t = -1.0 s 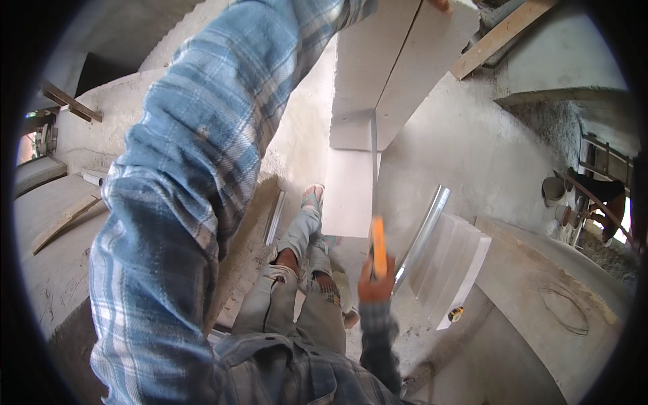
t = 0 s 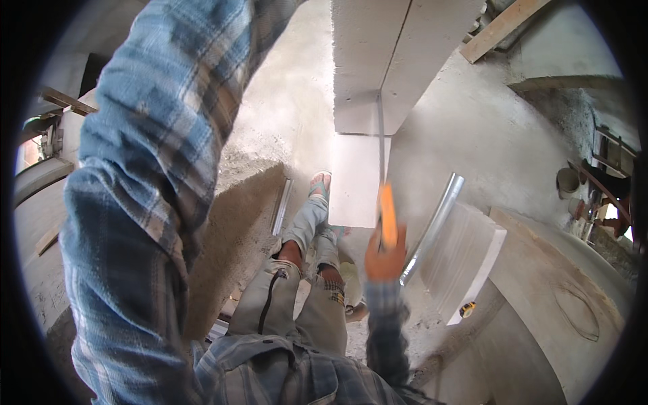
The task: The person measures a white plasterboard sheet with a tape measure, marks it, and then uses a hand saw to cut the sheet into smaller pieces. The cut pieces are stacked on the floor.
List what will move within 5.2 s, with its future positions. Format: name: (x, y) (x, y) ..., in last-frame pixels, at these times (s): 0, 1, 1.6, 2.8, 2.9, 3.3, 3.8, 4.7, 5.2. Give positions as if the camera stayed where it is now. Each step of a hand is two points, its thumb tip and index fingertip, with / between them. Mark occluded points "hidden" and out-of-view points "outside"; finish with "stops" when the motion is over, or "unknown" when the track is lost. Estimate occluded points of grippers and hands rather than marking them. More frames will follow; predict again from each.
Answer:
hand saw with orange handle: (385, 187) (406, 129) (389, 136) (383, 199) (388, 216) (385, 218) (380, 208) (383, 214) (389, 178)
right hand: (378, 220)/(389, 211) (397, 157)/(411, 148) (386, 149)/(401, 138) (376, 228)/(391, 211) (381, 246)/(395, 229) (380, 244)/(392, 230) (376, 233)/(388, 220) (383, 241)/(390, 228) (384, 211)/(394, 200)

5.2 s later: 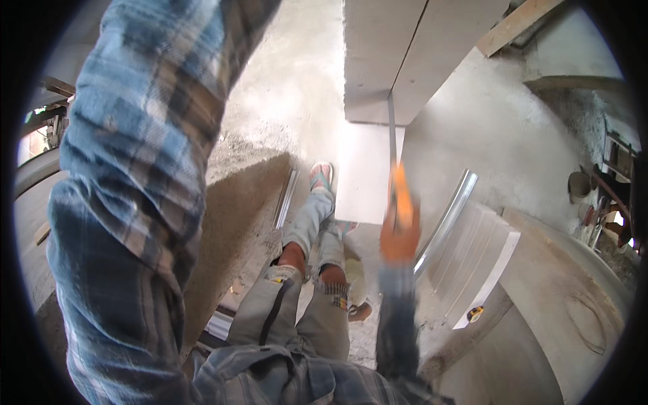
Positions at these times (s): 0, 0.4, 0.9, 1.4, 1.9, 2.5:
hand saw with orange handle: (398, 170) (393, 194) (400, 140) (408, 129) (395, 138) (383, 161)
right hand: (392, 207)/(403, 194) (388, 223)/(402, 209) (392, 185)/(404, 174) (394, 157)/(405, 153) (385, 161)/(394, 153) (380, 182)/(389, 173)

